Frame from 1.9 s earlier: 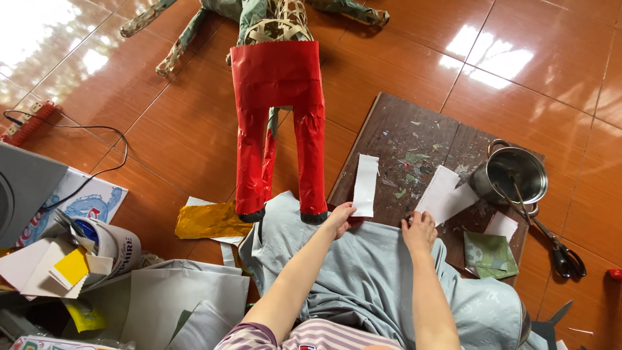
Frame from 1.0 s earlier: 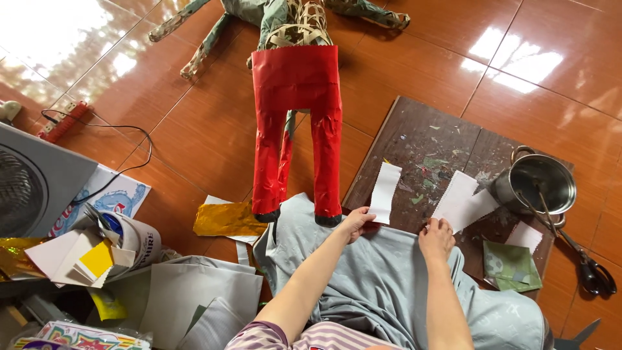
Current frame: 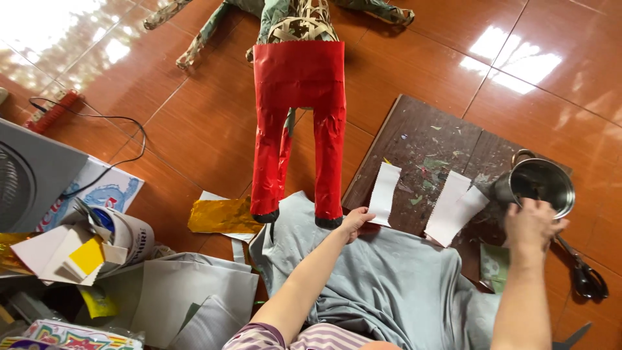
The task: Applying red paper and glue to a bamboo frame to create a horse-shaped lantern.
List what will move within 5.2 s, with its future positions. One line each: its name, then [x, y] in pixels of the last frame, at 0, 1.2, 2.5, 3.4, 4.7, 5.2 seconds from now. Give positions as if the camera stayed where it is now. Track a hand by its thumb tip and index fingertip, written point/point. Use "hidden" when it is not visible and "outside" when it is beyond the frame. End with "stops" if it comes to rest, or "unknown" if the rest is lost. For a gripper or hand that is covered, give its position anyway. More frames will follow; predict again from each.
thin glue brush: [537, 194] [533, 192] [413, 232] [414, 247] [525, 193] [532, 212]
left hand: [375, 213]/[376, 211] [378, 210]/[377, 209] [382, 209]/[390, 214] stops
right hand: [515, 203]/[524, 205] [535, 220]/[531, 218] [426, 270]/[422, 256] [434, 277]/[425, 259] [512, 201]/[506, 200] [389, 235]/[392, 221]

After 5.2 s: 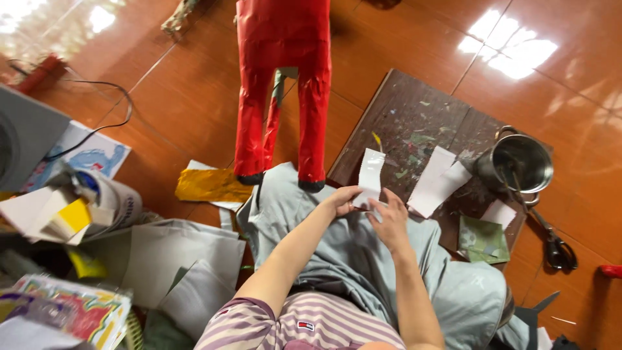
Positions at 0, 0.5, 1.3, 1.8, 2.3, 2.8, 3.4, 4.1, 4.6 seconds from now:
red paper strip with white back: [369, 178] [373, 183] [312, 144] outside [263, 8] [267, 18] [264, 13] [266, 10] [272, 9]
left hand: [364, 188]/[372, 189] [363, 181]/[355, 170] [262, 145]/[258, 139] [188, 3]/outside [214, 16]/outside [225, 29]/[236, 12] [218, 33]/[230, 20] [230, 38]/[246, 31] [213, 100]/[234, 96]
right hand: [372, 210]/[375, 196] [386, 205]/[387, 203] [374, 143]/[370, 139] outside/[325, 11] [310, 4]/[315, 30] [306, 22]/[302, 12] [312, 38]/[311, 19] [309, 37]/[308, 19] [322, 114]/[309, 103]

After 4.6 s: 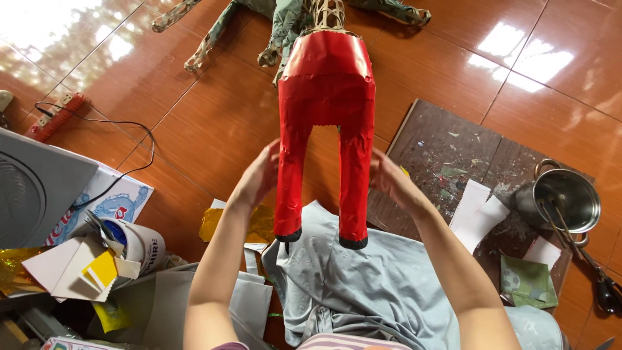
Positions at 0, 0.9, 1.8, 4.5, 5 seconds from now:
bamboo horse frame with red and green paper: [327, 86] [345, 85] [334, 105] [345, 132] [347, 116]
left hand: [267, 147]/[284, 139] [301, 198]/[300, 153] [315, 171]/[313, 169] [311, 176]/[305, 163] [322, 182]/[319, 173]
right hand: [385, 160]/[363, 144] [354, 215]/[360, 170] [345, 187]/[345, 179] unknown

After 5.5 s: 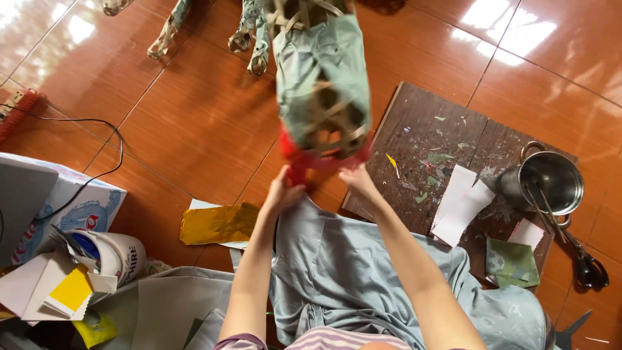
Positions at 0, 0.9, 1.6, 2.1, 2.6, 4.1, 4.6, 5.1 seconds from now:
bamboo horse frame with red and green paper: [321, 73] [281, 69] [245, 112] [242, 114] hidden [251, 105] [248, 116] [251, 125]
left hand: [303, 185]/[297, 167] [232, 98]/[256, 76] [220, 120]/[241, 83] [215, 142]/[233, 95] [230, 171]/[227, 165] [221, 174]/[212, 157] [213, 175]/[212, 161] [213, 187]/[217, 179]
right hand: [340, 174]/[348, 156] [270, 3]/[275, 4] [218, 143]/[228, 81] [224, 148]/[231, 86] unknown

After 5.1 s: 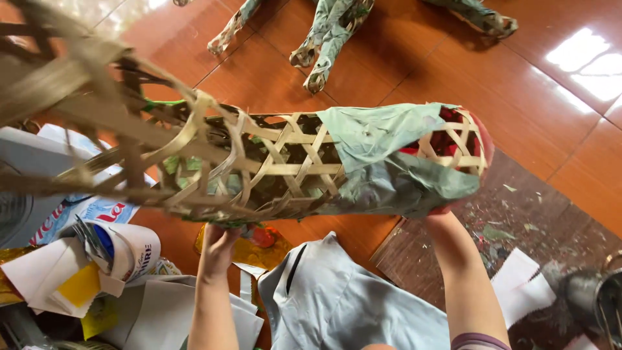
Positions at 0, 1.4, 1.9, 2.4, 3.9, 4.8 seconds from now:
bamboo horse frame with red and green paper: [296, 160] [322, 91] [403, 66] [360, 125] [347, 136] [348, 128]
left hand: [235, 227]/[242, 215] [247, 172]/[225, 142] [295, 132]/[281, 99] [336, 172]/[333, 170] [345, 215]/[345, 201] [318, 158]/[303, 134]
right hand: [398, 171]/[400, 155] [355, 131]/[358, 119] [377, 143]/[382, 136] [399, 172]/[400, 161] [371, 259]/[377, 249] [342, 181]/[375, 173]

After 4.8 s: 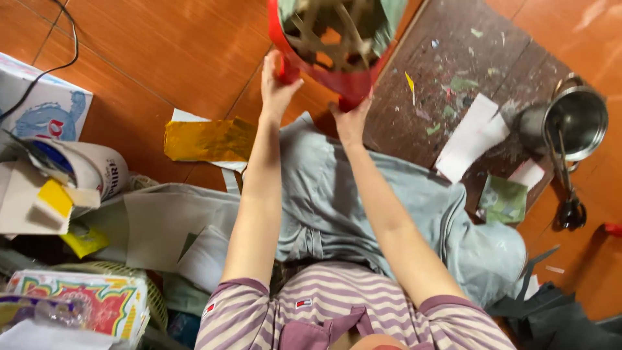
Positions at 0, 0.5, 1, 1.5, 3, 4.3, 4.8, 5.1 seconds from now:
bamboo horse frame with red and green paper: [335, 34] [358, 38] [330, 15] outside outside outside stops
left hand: [301, 81]/[278, 52] [298, 79]/[291, 67] [293, 84]/[274, 61] [282, 87]/[251, 62] [276, 82]/[266, 70] [281, 95]/[287, 90] [316, 108]/[316, 102] [322, 109]/[313, 89]
right hand: [333, 104]/[369, 87] [331, 99]/[333, 96] [331, 116]/[346, 97] [355, 152]/[362, 137] [302, 9]/outside [346, 118]/[347, 117] [349, 160]/[347, 160] [352, 161]/[353, 162]

